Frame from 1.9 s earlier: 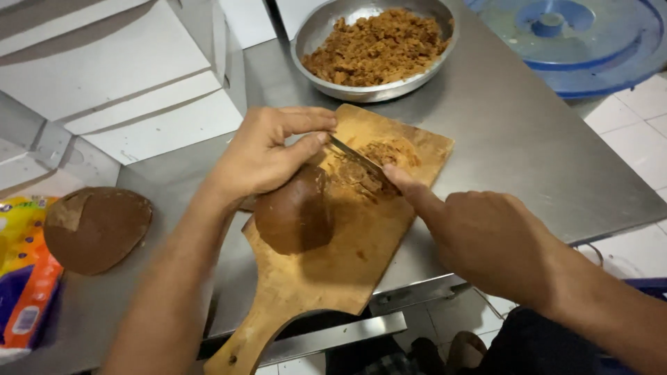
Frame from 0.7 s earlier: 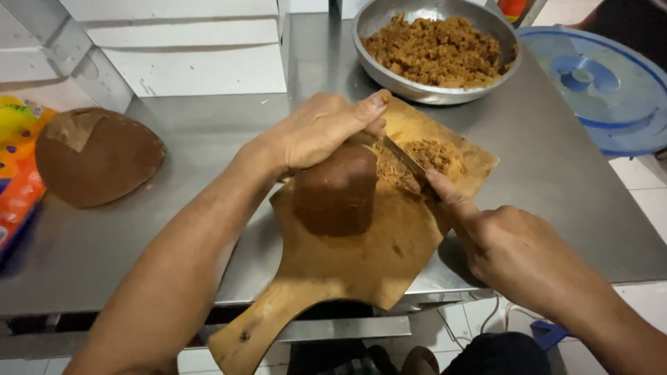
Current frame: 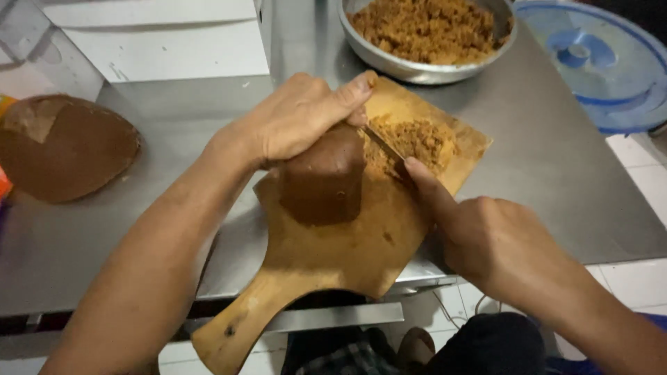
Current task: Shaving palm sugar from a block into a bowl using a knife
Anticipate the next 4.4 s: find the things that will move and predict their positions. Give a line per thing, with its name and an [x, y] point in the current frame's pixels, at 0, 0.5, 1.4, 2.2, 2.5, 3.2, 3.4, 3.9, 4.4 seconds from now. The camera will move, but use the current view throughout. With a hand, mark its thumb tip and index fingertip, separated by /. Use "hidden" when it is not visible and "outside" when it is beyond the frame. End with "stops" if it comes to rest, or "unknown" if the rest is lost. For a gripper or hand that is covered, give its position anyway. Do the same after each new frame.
black-handled knife: [394, 154] [405, 153] [406, 153] [407, 154] [404, 153] [420, 148] [424, 145] [409, 148] [400, 146]
cut palm sugar block: [322, 177] [323, 180] [324, 182] [325, 180] [323, 184] [322, 183] [322, 182] [321, 191] [315, 192]
left hand: [370, 85]/[361, 139] [370, 80]/[374, 126] [379, 85]/[381, 132] [396, 82]/[369, 138] [395, 90]/[332, 126] [382, 82]/[394, 113] [382, 83]/[387, 120] [384, 106]/[382, 82] [380, 111]/[377, 114]
right hand: [442, 244]/[409, 161] [441, 230]/[421, 150] [440, 215]/[415, 149] [432, 233]/[419, 149] [436, 212]/[414, 149] [446, 196]/[427, 141] [438, 213]/[431, 139] [455, 207]/[429, 149] [439, 218]/[412, 156]

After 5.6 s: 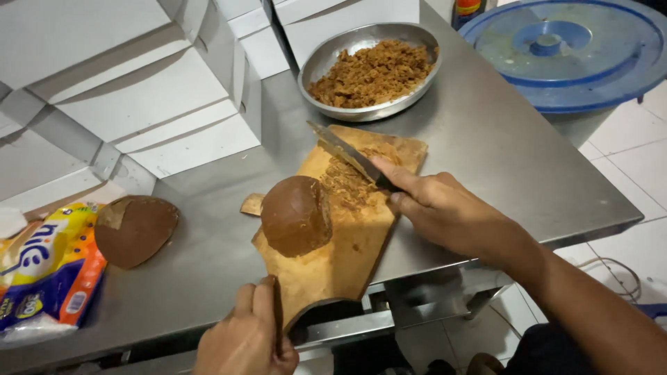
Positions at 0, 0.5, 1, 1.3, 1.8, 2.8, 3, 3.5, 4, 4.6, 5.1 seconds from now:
black-handled knife: [367, 169] [375, 185] [361, 159] [345, 139] [368, 78] [394, 84] [399, 93] [409, 100] [422, 106] [443, 120] [498, 123]
wooden cutting board: [328, 224] [325, 224] [325, 194] [319, 162] [309, 157] [304, 233] [304, 243] [305, 216] [322, 209] stops
cut palm sugar block: [296, 216] [286, 213] [281, 175] [283, 142] [276, 136] [262, 226] [261, 237] [265, 204] [277, 204] [295, 203] [295, 203]
left hand: [286, 344]/[270, 281] [274, 331]/[246, 250] [265, 309]/[239, 225] [264, 261]/[243, 191] [257, 245]/[235, 184] unknown
right hand: [396, 197]/[372, 155] [412, 211]/[419, 224] [383, 192]/[403, 214] [386, 171]/[384, 182] [400, 99]/[401, 111] [414, 97]/[431, 118] [420, 106]/[439, 130] [428, 111]/[456, 146] [443, 117]/[471, 157] [474, 133]/[503, 175] [533, 144]/[558, 180]

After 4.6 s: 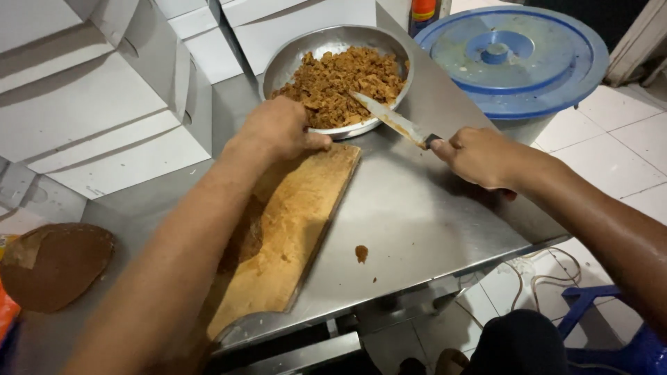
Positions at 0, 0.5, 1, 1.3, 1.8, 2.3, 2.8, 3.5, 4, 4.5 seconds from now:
black-handled knife: [404, 127] [457, 131] [475, 105] [480, 103] [493, 104] [501, 113] [510, 117] [520, 112] stops
metal bowl of shaved sugar: [337, 81] [340, 75] [351, 74] stops
left hand: [335, 148]/[295, 143] [300, 124]/[299, 117] [349, 148]/[352, 140] [333, 126]/[336, 136] [314, 80]/[324, 39] [351, 265]/[365, 261] [357, 243]/[367, 244] [343, 133]/[349, 127] [375, 299]/[350, 254] [376, 248]/[354, 223]
right hand: [435, 141]/[464, 182] [490, 152]/[515, 187] [496, 136]/[502, 176] [498, 137]/[501, 178] [510, 135]/[505, 177] [512, 136]/[506, 178] [518, 140]/[512, 183] [527, 139]/[517, 179] stops

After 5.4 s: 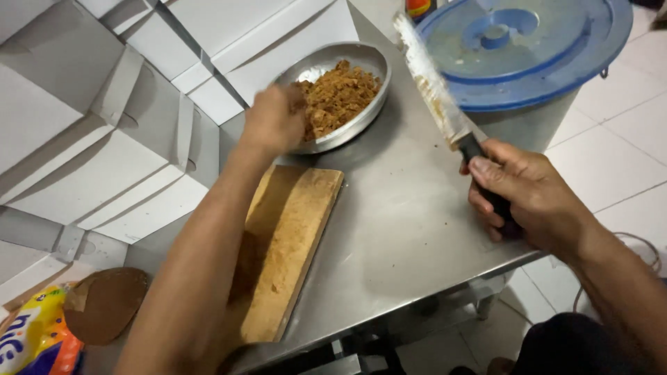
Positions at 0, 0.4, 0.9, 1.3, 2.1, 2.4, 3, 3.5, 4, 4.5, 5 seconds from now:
black-handled knife: [448, 115] [352, 111] [325, 105] [322, 98] [331, 111] [335, 121] [314, 100] [358, 97] [414, 109] [360, 108] [437, 117]
metal bowl of shaved sugar: [329, 97] [317, 102] [311, 101] [305, 101] [317, 100] [320, 102] [285, 102] [304, 101] [306, 103] stops
left hand: [297, 114]/[306, 108] [278, 152]/[286, 149] [273, 161]/[288, 154] [269, 166]/[288, 154] [269, 153]/[287, 148] [273, 164]/[287, 159] [254, 167]/[270, 170] [286, 154]/[271, 160] [286, 157]/[272, 156] [267, 118]/[260, 104] [207, 232]/[200, 204]
right hand: [474, 164]/[467, 175] [374, 113]/[404, 122] [356, 109]/[372, 107] [347, 99]/[366, 97] [352, 103]/[375, 95] [359, 120]/[382, 111] [324, 94]/[354, 97] [379, 91]/[406, 110] [441, 102]/[471, 128] [401, 128]/[398, 113] [490, 148]/[462, 111]

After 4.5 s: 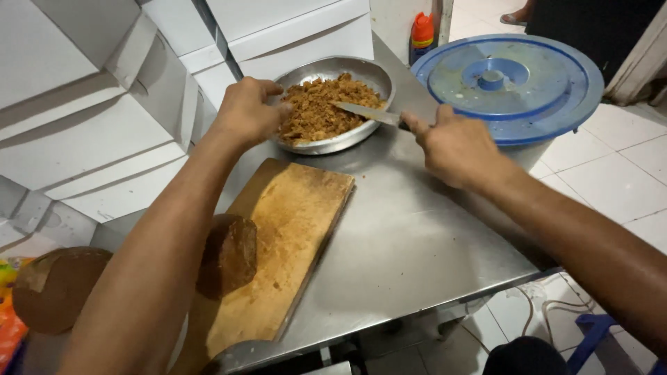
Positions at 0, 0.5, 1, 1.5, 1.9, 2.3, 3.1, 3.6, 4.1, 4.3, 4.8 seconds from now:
black-handled knife: [384, 117] [453, 137] [359, 198] [338, 212] [298, 207] [309, 223] [306, 215] [311, 226] [297, 210] [303, 214] [310, 229]
cut palm sugar block: [224, 255] [224, 255] [228, 237] [258, 234] [256, 234] [260, 233] [252, 236] [253, 234] [243, 235] [246, 234] [253, 233]
left hand: [288, 110]/[282, 95] [221, 213]/[211, 184] [247, 250]/[215, 197] [273, 214]/[255, 171] [242, 166]/[266, 171] [244, 177]/[273, 196] [253, 177]/[243, 208] [271, 183]/[247, 213] [236, 179]/[258, 181] [244, 177]/[256, 193] [265, 173]/[233, 211]
right hand: [421, 141]/[417, 127] [499, 172]/[477, 135] [406, 232]/[389, 208] [371, 242]/[369, 228] [321, 240]/[339, 237] [337, 254]/[351, 253] [327, 251]/[344, 259] [331, 250]/[351, 259] [314, 240]/[341, 247] [315, 245]/[344, 252] [328, 256]/[352, 265]

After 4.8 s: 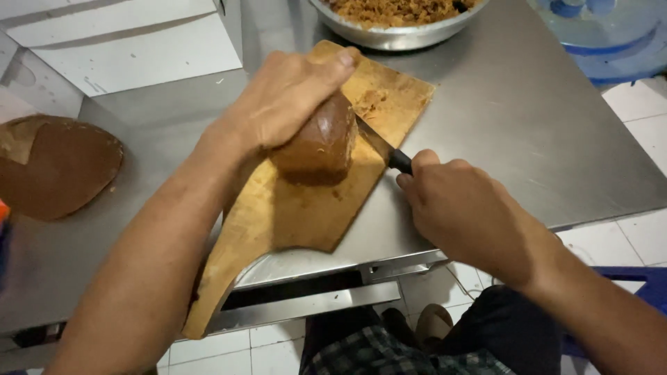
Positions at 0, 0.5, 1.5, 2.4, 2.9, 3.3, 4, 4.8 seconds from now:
black-handled knife: [381, 147] [361, 110] [373, 137] [365, 117] [368, 131] [371, 134] [381, 139] [407, 88]
cut palm sugar block: [315, 141] [310, 137] [312, 148] [316, 140] [315, 148] [315, 147] [314, 139] [257, 156]
left hand: [349, 58]/[293, 107] [318, 40]/[321, 71] [345, 69]/[322, 102] [336, 58]/[335, 79] [353, 73]/[337, 93] [357, 69]/[327, 113] [343, 69]/[314, 64] [271, 150]/[240, 148]
right hand: [403, 181]/[427, 195] [381, 157]/[410, 171] [387, 178]/[415, 190] [378, 157]/[399, 168] [376, 170]/[407, 177] [381, 175]/[411, 181] [396, 165]/[420, 186] [425, 133]/[442, 152]

